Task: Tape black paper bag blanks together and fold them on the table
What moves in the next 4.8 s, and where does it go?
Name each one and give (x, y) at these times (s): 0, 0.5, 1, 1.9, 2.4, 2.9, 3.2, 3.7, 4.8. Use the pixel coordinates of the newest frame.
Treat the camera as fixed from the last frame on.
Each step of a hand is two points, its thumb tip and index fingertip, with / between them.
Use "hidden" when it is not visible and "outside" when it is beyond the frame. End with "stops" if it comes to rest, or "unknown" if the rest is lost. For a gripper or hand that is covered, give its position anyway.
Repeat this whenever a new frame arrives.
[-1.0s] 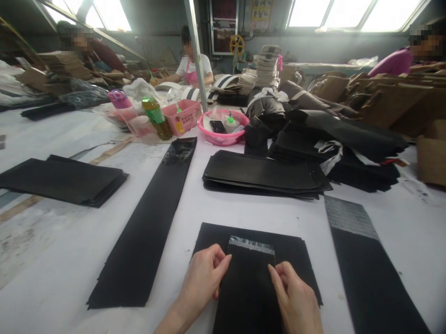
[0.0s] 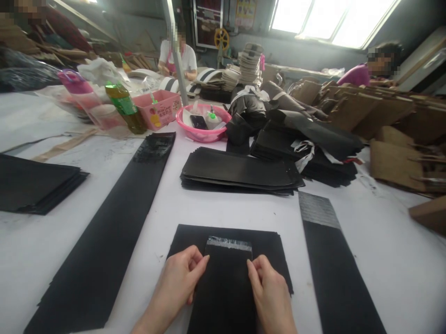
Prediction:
long black paper bag blank: (225, 299) (225, 300) (224, 300) (224, 305) (226, 313) (219, 321) (222, 318) (223, 320) (218, 327)
left hand: (210, 255)/(200, 272) (210, 255)/(200, 272) (209, 254)/(200, 271) (209, 254)/(200, 271) (204, 259)/(207, 255) (217, 264)/(226, 248) (214, 264)/(226, 247) (207, 267)/(221, 253) (191, 317)/(200, 299)
right hand: (250, 261)/(254, 277) (249, 260)/(255, 279) (248, 260)/(254, 278) (248, 261)/(254, 278) (251, 262)/(255, 270) (240, 266)/(230, 253) (248, 277)/(237, 256) (260, 263)/(257, 257) (238, 282)/(234, 270)

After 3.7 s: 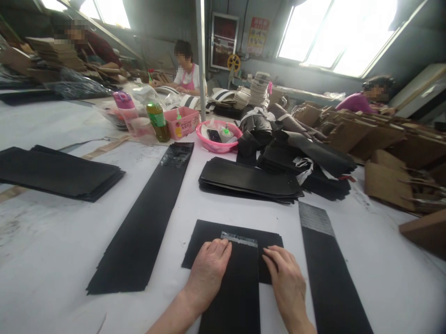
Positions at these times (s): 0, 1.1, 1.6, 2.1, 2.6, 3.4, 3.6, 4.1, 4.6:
long black paper bag blank: (236, 295) (232, 298) (236, 295) (236, 288) (234, 289) outside (232, 326) (236, 308) (236, 306)
left hand: (223, 255)/(234, 245) (213, 288)/(218, 277) (206, 297)/(214, 294) (202, 296)/(207, 302) (212, 274)/(219, 262) outside outside outside outside/(214, 319)
right hand: (266, 254)/(263, 251) (248, 268)/(244, 259) (252, 257)/(247, 249) (245, 244)/(244, 237) (245, 244)/(245, 238) (224, 331)/(213, 313) (219, 328)/(204, 313) (215, 317)/(217, 304) (231, 323)/(225, 324)

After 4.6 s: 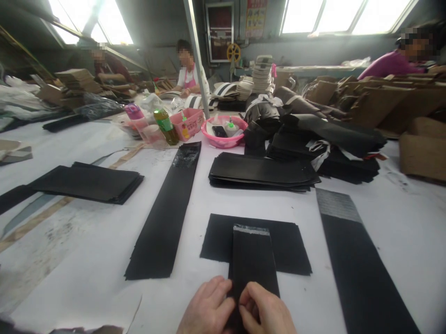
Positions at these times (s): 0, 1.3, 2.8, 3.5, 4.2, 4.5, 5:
long black paper bag blank: (254, 292) (258, 281) (250, 275) (250, 277) (255, 277) stops
left hand: (234, 318)/(233, 304) (235, 254)/(243, 242) (235, 254)/(249, 241) (238, 242)/(246, 244) (246, 245)/(245, 250) (244, 241)/(244, 246) (244, 244)/(248, 251)
right hand: (250, 308)/(244, 309) (239, 275)/(240, 248) (260, 248)/(254, 237) (260, 248)/(254, 238) (268, 235)/(258, 229) (262, 232)/(253, 227) (262, 232)/(252, 226)

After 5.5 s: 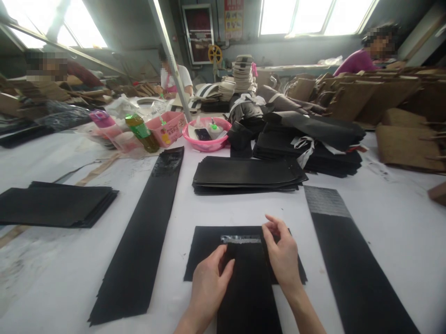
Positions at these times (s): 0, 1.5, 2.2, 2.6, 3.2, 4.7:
long black paper bag blank: (246, 297) (241, 296) (241, 292) (240, 290) (242, 292) outside
left hand: (230, 259)/(233, 254) (224, 247)/(221, 249) (224, 249)/(221, 250) (222, 250)/(220, 250) (234, 258)/(241, 248) (230, 266)/(242, 250)
right hand: (264, 228)/(263, 220) (251, 256)/(244, 247) (252, 256)/(243, 247) (252, 255)/(244, 248) (253, 254)/(246, 251) outside

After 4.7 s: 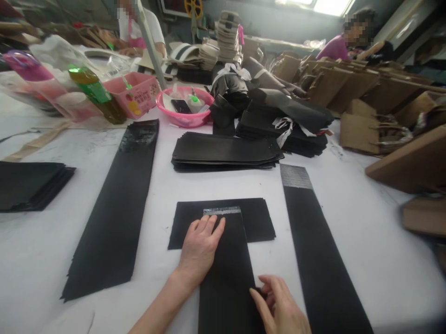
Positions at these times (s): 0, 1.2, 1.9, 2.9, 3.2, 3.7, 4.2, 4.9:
long black paper bag blank: (227, 283) (228, 306) (226, 258) stops
left hand: (213, 233)/(224, 219) (214, 234)/(224, 221) (213, 232)/(225, 218) (234, 224)/(231, 221) (228, 221)/(231, 227) (224, 221)/(223, 228) (223, 222)/(224, 226) (224, 226)/(225, 225)
right hand: (254, 290)/(258, 283) outside (235, 228)/(234, 221) (237, 238)/(227, 235) (241, 232)/(232, 224) (240, 226)/(240, 213) (237, 229)/(231, 218) (236, 225)/(234, 229)

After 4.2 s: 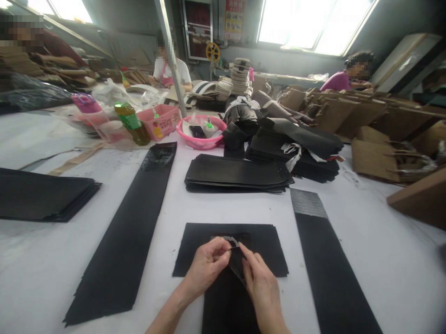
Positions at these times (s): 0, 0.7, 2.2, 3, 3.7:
long black paper bag blank: (231, 299) (232, 297) (232, 290) stops
left hand: (231, 250)/(232, 255) (233, 255)/(233, 254) (219, 256)/(228, 247) stops
right hand: (246, 259)/(240, 245) (245, 255)/(242, 259) (250, 244)/(252, 254) (250, 244)/(253, 254) (251, 243)/(258, 254)

